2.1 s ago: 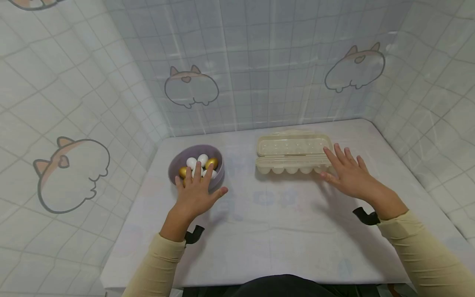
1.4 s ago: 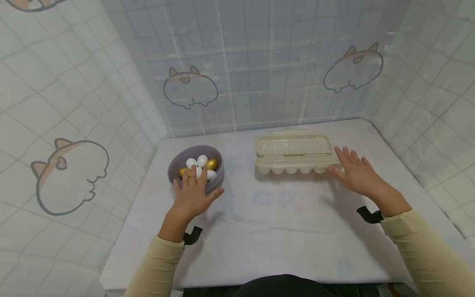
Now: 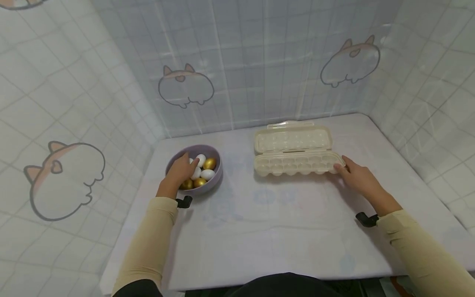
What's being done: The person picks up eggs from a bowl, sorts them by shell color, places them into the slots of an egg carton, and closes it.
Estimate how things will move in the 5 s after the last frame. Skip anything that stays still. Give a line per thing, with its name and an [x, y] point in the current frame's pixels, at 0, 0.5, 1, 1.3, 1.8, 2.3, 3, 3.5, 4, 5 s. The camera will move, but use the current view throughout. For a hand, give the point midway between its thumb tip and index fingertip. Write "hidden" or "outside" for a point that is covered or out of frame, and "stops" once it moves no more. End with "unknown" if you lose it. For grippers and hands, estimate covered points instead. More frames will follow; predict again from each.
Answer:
gold egg: hidden hidden hidden hidden [187, 175] [187, 175] [193, 161] [208, 149] [229, 144] [254, 141]
left hand: [184, 156] [185, 160] [183, 162] [178, 170] [177, 177] [179, 178] [187, 164] [203, 152] [224, 145] [248, 144]

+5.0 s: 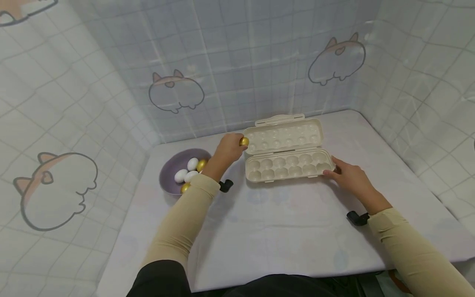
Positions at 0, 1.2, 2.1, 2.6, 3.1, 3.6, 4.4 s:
gold egg: [244, 142] [266, 140] [282, 140] [288, 141] [296, 142] [303, 147] [314, 154]
left hand: [239, 146] [261, 145] [277, 145] [284, 145] [292, 146] [299, 151] [310, 157]
right hand: [324, 164] [314, 165] stops

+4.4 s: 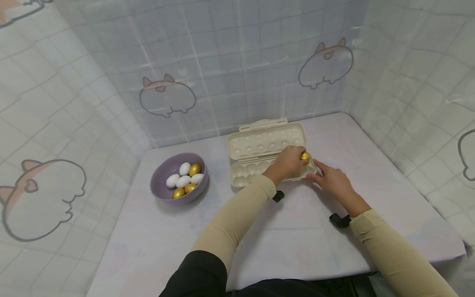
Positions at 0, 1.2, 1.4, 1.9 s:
left hand: [302, 160] [297, 157] [292, 150] [256, 138]

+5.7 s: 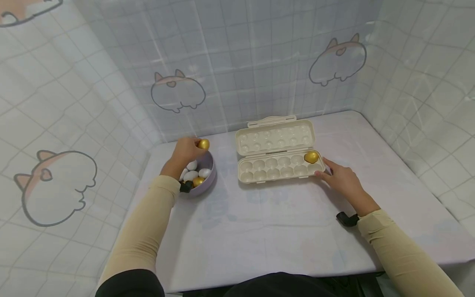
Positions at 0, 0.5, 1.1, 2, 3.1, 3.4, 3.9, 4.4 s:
gold egg: [203, 144] [212, 140] [223, 138] [235, 135] [252, 132] [256, 133] [260, 134] [264, 135]
left hand: [197, 148] [205, 144] [215, 142] [227, 139] [244, 138] [249, 136] [252, 139] [257, 139]

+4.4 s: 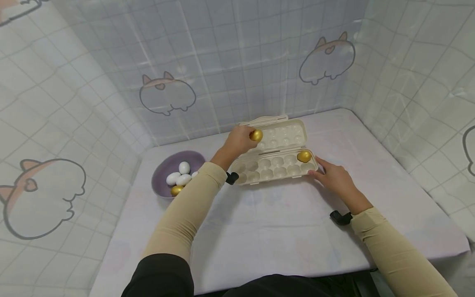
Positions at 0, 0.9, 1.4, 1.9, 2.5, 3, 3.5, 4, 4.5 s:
gold egg: [256, 135] [263, 138] [266, 140] [270, 140] [278, 143] [286, 149] [289, 153] [290, 156] [291, 159]
left hand: [249, 140] [255, 143] [259, 144] [262, 145] [271, 150] [276, 154] [281, 157] [283, 154] [285, 159]

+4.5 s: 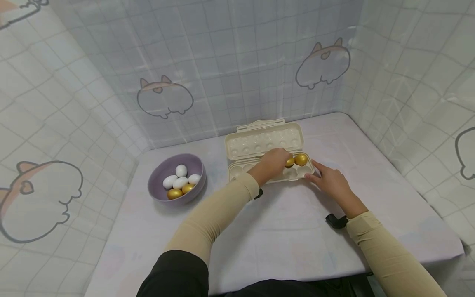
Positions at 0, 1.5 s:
left hand: [281, 162] [241, 142]

